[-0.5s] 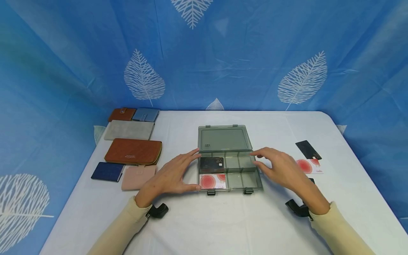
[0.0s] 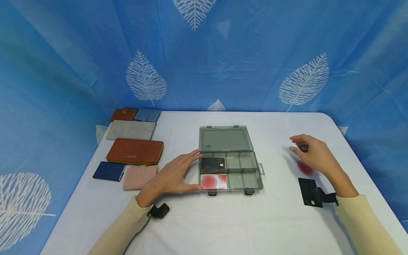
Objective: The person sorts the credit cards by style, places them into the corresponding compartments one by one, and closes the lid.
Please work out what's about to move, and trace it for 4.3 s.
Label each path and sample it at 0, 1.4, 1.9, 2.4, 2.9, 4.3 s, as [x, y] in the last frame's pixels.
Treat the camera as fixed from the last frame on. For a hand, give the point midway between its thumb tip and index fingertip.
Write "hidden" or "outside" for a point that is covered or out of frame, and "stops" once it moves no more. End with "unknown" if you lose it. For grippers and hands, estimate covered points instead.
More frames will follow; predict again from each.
black credit card: [305, 148] [309, 150] [307, 148] [292, 138] [259, 147] [217, 163]
right hand: [293, 145] [319, 155] [317, 149] [300, 138] [267, 141] [222, 159]

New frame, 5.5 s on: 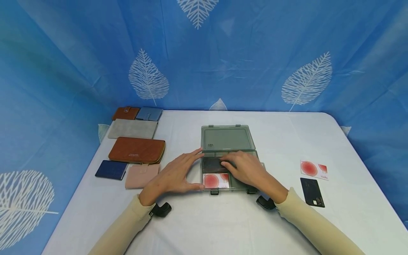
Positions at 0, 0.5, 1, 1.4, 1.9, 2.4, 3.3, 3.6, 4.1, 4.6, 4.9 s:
red and white credit card: [314, 170] [314, 170] [314, 170] [314, 170] [314, 170] [317, 167] [319, 167] [317, 166] [306, 156] [280, 151] [267, 150]
right hand: [222, 163] [240, 156] [272, 148] [293, 152] [310, 161] [321, 170] [325, 171] [325, 168] [313, 156] [287, 149] [274, 149]

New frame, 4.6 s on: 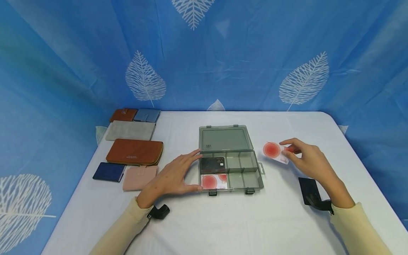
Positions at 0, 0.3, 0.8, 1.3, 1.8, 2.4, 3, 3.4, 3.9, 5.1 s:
red and white credit card: [276, 152] [263, 152] [244, 156] [229, 168] [220, 182] [214, 182] stops
right hand: [285, 150] [271, 149] [251, 154] [235, 165] [225, 178] [221, 180] [221, 182] [222, 181] [245, 172] [297, 177]

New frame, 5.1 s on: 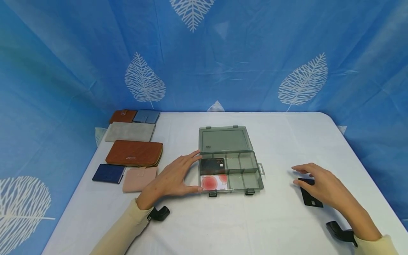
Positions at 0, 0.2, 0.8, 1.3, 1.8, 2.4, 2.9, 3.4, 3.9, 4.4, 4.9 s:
black credit card: [310, 195] [310, 195] [312, 193] [314, 196] [310, 191] [269, 165] [242, 159] [224, 161] [217, 165] [213, 165] [212, 167]
right hand: [296, 178] [299, 181] [307, 189] [310, 191] [307, 182] [283, 164] [255, 157] [236, 158] [228, 161] [222, 162] [223, 163]

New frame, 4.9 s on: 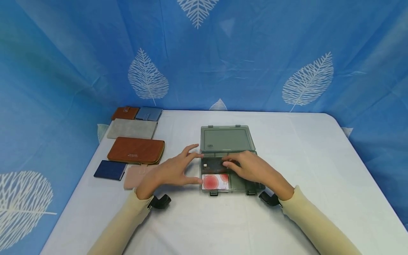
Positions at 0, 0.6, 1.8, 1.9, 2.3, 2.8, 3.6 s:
translucent gray compartment box with hinged lid: [229, 153] [228, 157] [235, 169] stops
left hand: [205, 166] [200, 133] [215, 152] [216, 164] [218, 186] stops
right hand: [225, 162] [254, 133] [262, 153] [260, 165] [257, 187] [255, 191] [254, 190]

